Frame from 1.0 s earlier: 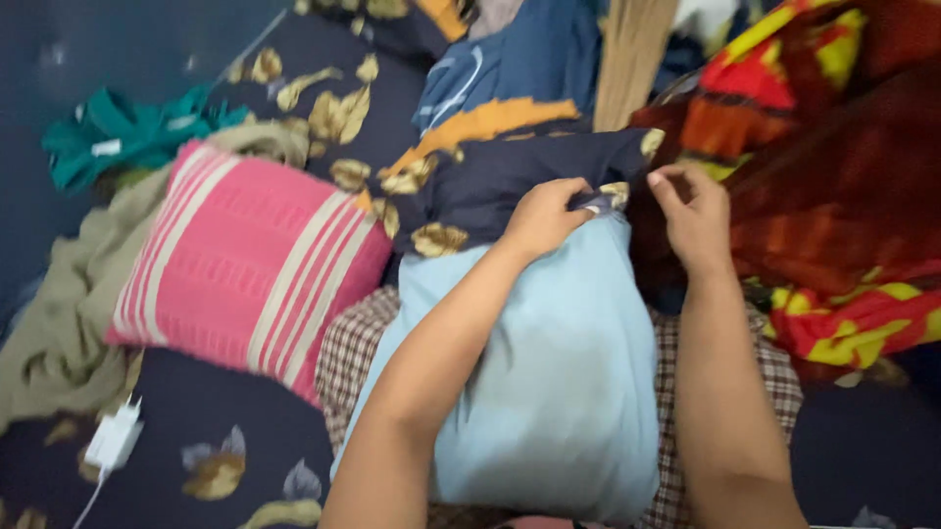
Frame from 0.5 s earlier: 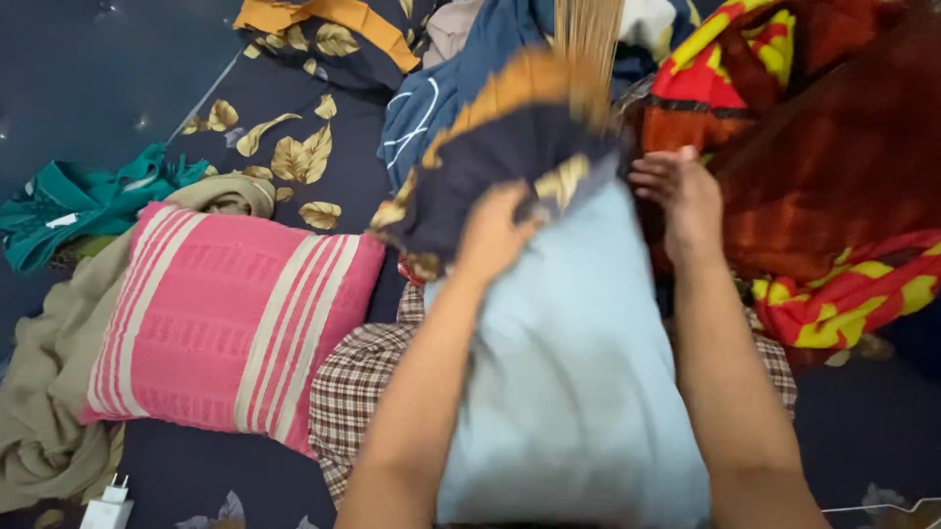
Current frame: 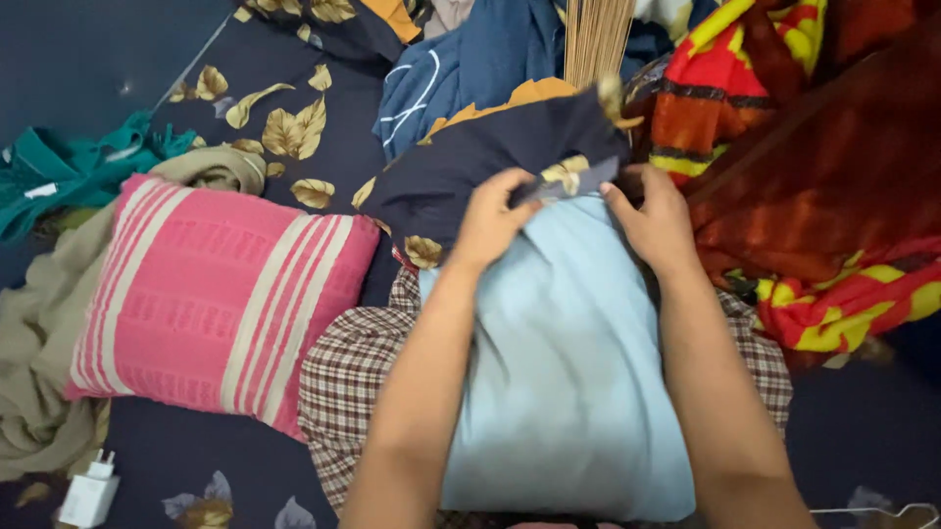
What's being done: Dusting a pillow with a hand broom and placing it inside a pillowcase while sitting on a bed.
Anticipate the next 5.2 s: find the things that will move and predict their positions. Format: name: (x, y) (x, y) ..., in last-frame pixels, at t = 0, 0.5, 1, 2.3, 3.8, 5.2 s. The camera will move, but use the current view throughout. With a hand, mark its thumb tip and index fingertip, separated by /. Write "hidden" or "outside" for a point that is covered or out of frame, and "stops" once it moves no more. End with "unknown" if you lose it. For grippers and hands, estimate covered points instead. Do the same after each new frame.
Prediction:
light blue pillow: (559, 353) (554, 342) (553, 371) (557, 366) (545, 375) (564, 354)
navy leaf-print pillowcase with orange trim: (493, 154) (469, 153) (488, 181) (488, 175) (506, 195) (547, 160)
left hand: (543, 206)/(536, 187) (534, 197)/(530, 149) (588, 231)/(601, 215) (560, 202)/(572, 177) (405, 183)/(387, 180) (442, 223)/(435, 219)
right hand: (604, 189)/(627, 173) (581, 204)/(606, 167) (608, 202)/(605, 172) (618, 210)/(618, 156) (537, 277)/(525, 218) (611, 208)/(669, 149)

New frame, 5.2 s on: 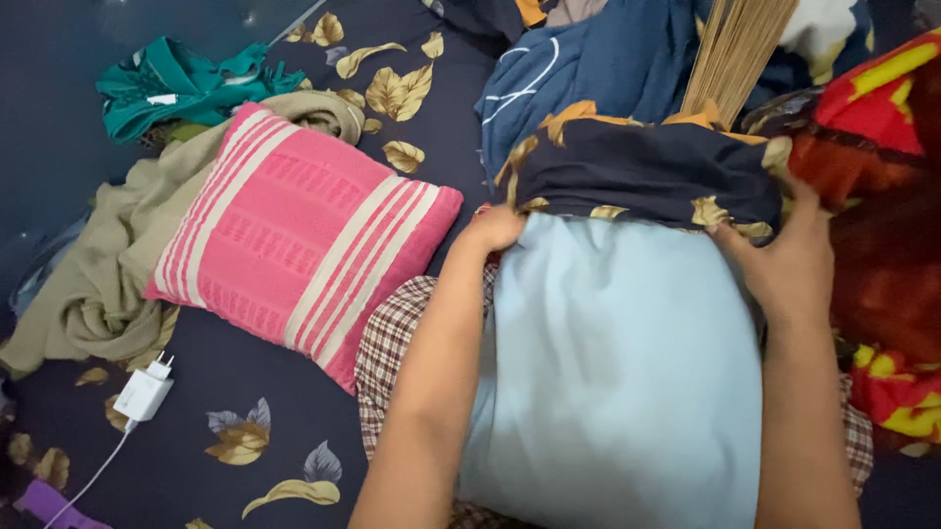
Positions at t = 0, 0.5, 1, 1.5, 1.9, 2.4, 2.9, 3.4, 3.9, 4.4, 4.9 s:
light blue pillow: (617, 367) (623, 378) (725, 281) (601, 255) (611, 267) (603, 408) (584, 407) (600, 439) (628, 380) (618, 359) (610, 398)
navy leaf-print pillowcase with orange trim: (647, 169) (629, 148) (712, 35) (555, 34) (575, 40) (622, 138) (595, 156) (612, 188) (680, 135) (654, 135) (670, 167)
left hand: (517, 211)/(509, 206) (636, 303)/(601, 212) (558, 136)/(551, 94) (527, 185)/(491, 143) (534, 204)/(500, 162) (518, 236)/(509, 202) (617, 260)/(612, 231) (620, 316)/(605, 279) (618, 204)/(637, 170) (630, 240)/(634, 213) (621, 316)/(607, 285)
right hand: (712, 230)/(792, 182) (712, 181)/(725, 148) (468, 183)/(471, 120) (629, 185)/(653, 159) (671, 204)/(707, 197) (760, 235)/(774, 220) (662, 243)/(685, 220) (661, 315)/(670, 325) (741, 226)/(769, 201) (691, 247)/(710, 221) (671, 306)/(689, 274)

